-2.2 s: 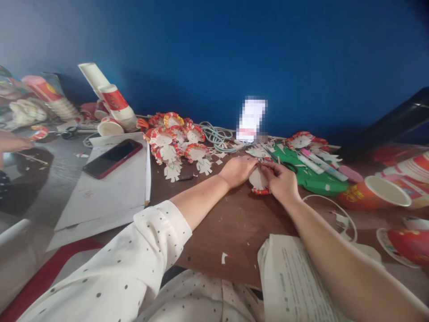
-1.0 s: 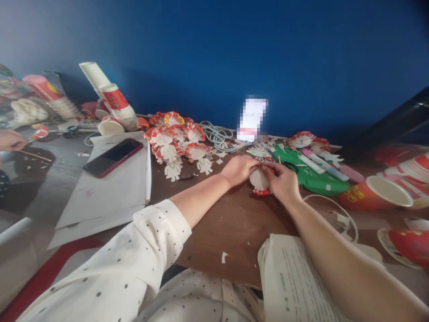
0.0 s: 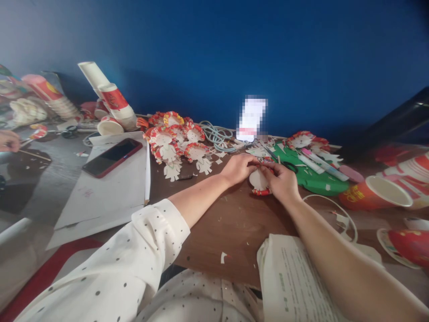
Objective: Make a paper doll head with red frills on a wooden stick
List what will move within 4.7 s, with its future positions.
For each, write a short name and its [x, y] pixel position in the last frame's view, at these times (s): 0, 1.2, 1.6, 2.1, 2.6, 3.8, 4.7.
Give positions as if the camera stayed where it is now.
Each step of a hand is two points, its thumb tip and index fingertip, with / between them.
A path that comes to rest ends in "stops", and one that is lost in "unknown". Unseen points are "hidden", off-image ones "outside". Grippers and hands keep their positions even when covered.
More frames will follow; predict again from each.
paper doll head with red frills: [259, 178] [261, 178] [260, 178] [260, 178] [260, 178] [261, 178] [265, 158]
left hand: [257, 167]/[259, 165] [258, 166]/[262, 165] [257, 167]/[260, 167] [256, 168]/[260, 167] [259, 167]/[269, 168] [258, 168]/[266, 164] [260, 161]/[254, 161]
right hand: [262, 166]/[260, 165] [262, 166]/[261, 164] [262, 167]/[260, 164] [261, 168]/[259, 163] [261, 168]/[258, 165] [261, 169]/[258, 165] [288, 153]/[276, 151]

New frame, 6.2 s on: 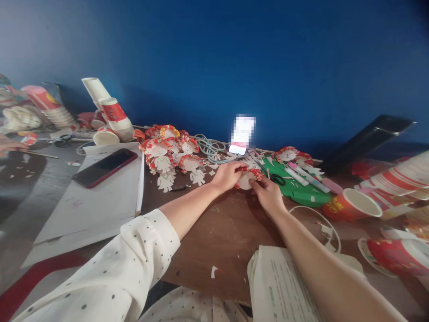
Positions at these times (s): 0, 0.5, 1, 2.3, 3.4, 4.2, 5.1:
right hand: [251, 179]/[249, 181] [249, 178]/[252, 169] [250, 179]/[247, 171] [249, 178]/[255, 166] [249, 178]/[249, 168] [250, 178]/[248, 172] [246, 178]/[247, 179]

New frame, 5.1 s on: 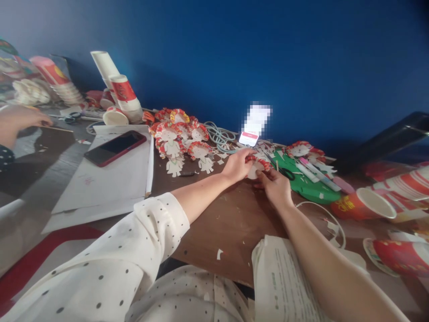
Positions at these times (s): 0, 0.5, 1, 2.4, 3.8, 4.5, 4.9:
left hand: [253, 160]/[258, 152] [266, 165]/[266, 162] [254, 160]/[252, 157] [257, 161]/[256, 158] [262, 169]/[259, 165] stops
right hand: [257, 170]/[256, 170] [265, 165]/[266, 168] [259, 167]/[261, 165] [259, 167]/[264, 162] [279, 161]/[276, 154] [281, 161]/[278, 155] [285, 161]/[276, 155]

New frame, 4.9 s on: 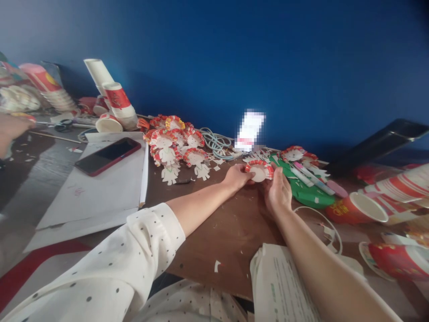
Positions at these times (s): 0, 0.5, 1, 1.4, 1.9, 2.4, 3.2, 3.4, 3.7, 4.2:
paper doll head with red frills: [259, 172] [259, 173] [260, 178] [259, 178] [259, 179] [258, 180] [258, 169] [259, 168] [258, 169] [256, 171]
left hand: [256, 173]/[254, 170] [257, 175]/[256, 173] [257, 179]/[256, 176] [256, 179]/[256, 177] [256, 180]/[255, 178] [256, 182]/[255, 181] unknown
right hand: [280, 167]/[271, 161] [272, 167]/[270, 161] [262, 171]/[264, 163] [262, 171]/[263, 164] [260, 172]/[261, 163] [258, 174]/[258, 166] [258, 173]/[260, 169] [258, 173]/[261, 170] [257, 174]/[260, 171] [255, 175]/[258, 170]

